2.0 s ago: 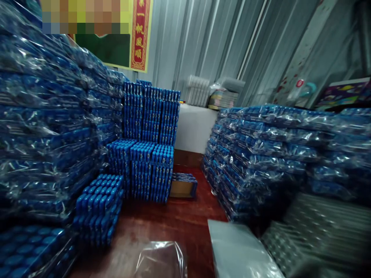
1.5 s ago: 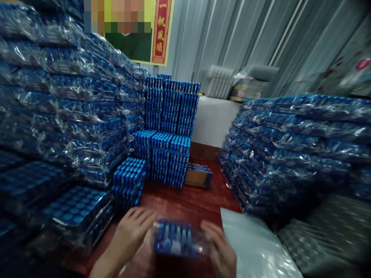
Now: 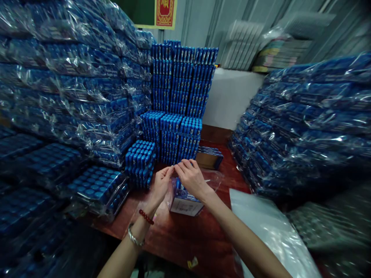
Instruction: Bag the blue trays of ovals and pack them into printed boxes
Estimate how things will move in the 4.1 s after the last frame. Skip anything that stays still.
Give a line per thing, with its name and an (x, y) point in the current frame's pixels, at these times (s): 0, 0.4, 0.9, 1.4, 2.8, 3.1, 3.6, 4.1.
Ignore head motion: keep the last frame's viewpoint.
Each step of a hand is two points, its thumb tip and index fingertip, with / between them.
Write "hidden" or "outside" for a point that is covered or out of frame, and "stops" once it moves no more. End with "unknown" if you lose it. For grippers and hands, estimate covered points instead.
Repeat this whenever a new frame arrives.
printed box filled with blue ovals: (187, 198) (189, 198) (186, 200) (189, 198) (182, 197) (182, 201) (173, 192) (157, 218)
clear plastic bag: (191, 190) (191, 188) (190, 189) (189, 185) (185, 194) (183, 198) (175, 193) (161, 219)
left hand: (177, 167)/(180, 172) (175, 167)/(180, 170) (177, 170)/(182, 174) (173, 165)/(179, 171) (170, 208)/(175, 212) (166, 194)/(167, 198) (161, 173)/(168, 180) (154, 201)/(158, 207)
right hand: (176, 171)/(173, 169) (222, 148)/(216, 146) (183, 161)/(181, 163) (245, 229)/(232, 215) (203, 191)/(201, 194) (199, 189)/(199, 189) (192, 184)/(186, 188) (177, 198)/(171, 202)

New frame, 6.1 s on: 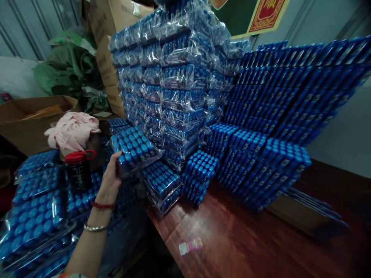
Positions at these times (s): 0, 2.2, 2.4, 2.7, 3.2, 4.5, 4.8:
blue tray of ovals: (201, 164) (201, 164) (201, 164) (201, 164) (203, 163) outside outside

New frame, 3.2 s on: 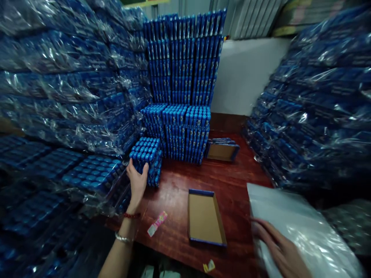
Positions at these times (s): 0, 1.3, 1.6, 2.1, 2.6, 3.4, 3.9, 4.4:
shallow printed cardboard box: (205, 217) (205, 219) (200, 219) (196, 226) stops
blue tray of ovals: (146, 149) (206, 212) (203, 213) (206, 215) (196, 257) stops
clear plastic bag: hidden hidden hidden hidden (307, 256) (230, 213) (199, 205) (195, 194)
left hand: (147, 165)/(131, 158) (210, 237)/(185, 209) (203, 233)/(194, 200) (204, 204)/(202, 190) (200, 211)/(197, 196) unknown
right hand: (236, 209)/(228, 203) (214, 187)/(210, 191) (214, 190)/(208, 190) (203, 189)/(199, 187) (286, 263)/(291, 255) (230, 198)/(229, 194) (202, 185)/(198, 180) (203, 177)/(204, 178)

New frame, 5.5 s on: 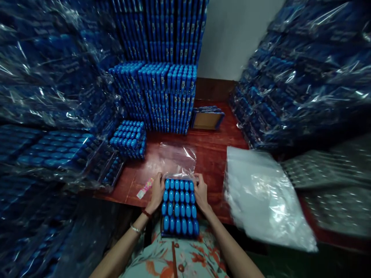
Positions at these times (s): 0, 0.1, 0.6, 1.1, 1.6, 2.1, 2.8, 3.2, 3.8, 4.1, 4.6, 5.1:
shallow printed cardboard box: (180, 210) (180, 210) (180, 210) (180, 210) (180, 210) (179, 212) (179, 163) (174, 164) (173, 164) (172, 165) (172, 165) (170, 162)
blue tray of ovals: (180, 206) (180, 206) (180, 206) (180, 206) (180, 206) (179, 208) (179, 153) (174, 152) (171, 152) (172, 155) (171, 154) (170, 151)
clear plastic bag: (178, 161) (173, 165) (177, 164) (180, 164) (180, 188) (177, 201) (180, 152) (176, 145) (177, 149) (177, 147) (176, 151) (174, 148)
left hand: (163, 176)/(165, 179) (161, 181)/(162, 185) (163, 189)/(161, 190) (165, 178)/(163, 180) (158, 213)/(159, 218) (155, 234)/(157, 227) (158, 139)/(162, 138) (155, 127)/(159, 127) (155, 129)/(162, 131) (153, 129)/(160, 131) (155, 130)/(161, 132) (149, 126)/(158, 131)
right hand: (193, 177)/(192, 176) (193, 180)/(191, 180) (196, 189)/(195, 185) (195, 180)/(194, 185) (206, 221)/(199, 221) (200, 239)/(197, 229) (212, 140)/(209, 143) (199, 127)/(205, 119) (157, 129)/(158, 130) (214, 66)/(206, 69) (165, 113)/(164, 115) (210, 185)/(194, 173)

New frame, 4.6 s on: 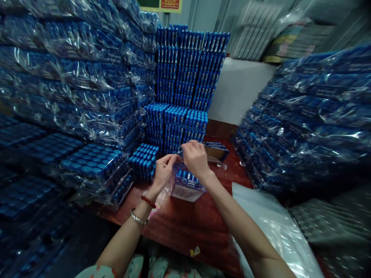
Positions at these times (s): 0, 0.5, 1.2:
shallow printed cardboard box: (188, 188) (187, 185) (188, 179)
left hand: (178, 155)/(181, 158) (174, 152)/(179, 156) (181, 193)/(188, 195)
right hand: (188, 145)/(185, 145) (222, 212)/(209, 198) (208, 191)/(202, 181)

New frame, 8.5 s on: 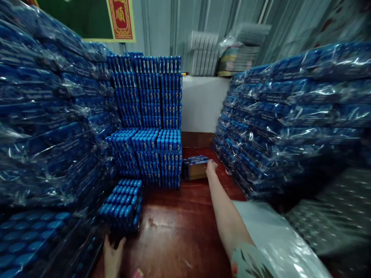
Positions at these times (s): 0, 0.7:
left hand: (122, 234)/(108, 228) (115, 213)/(100, 206)

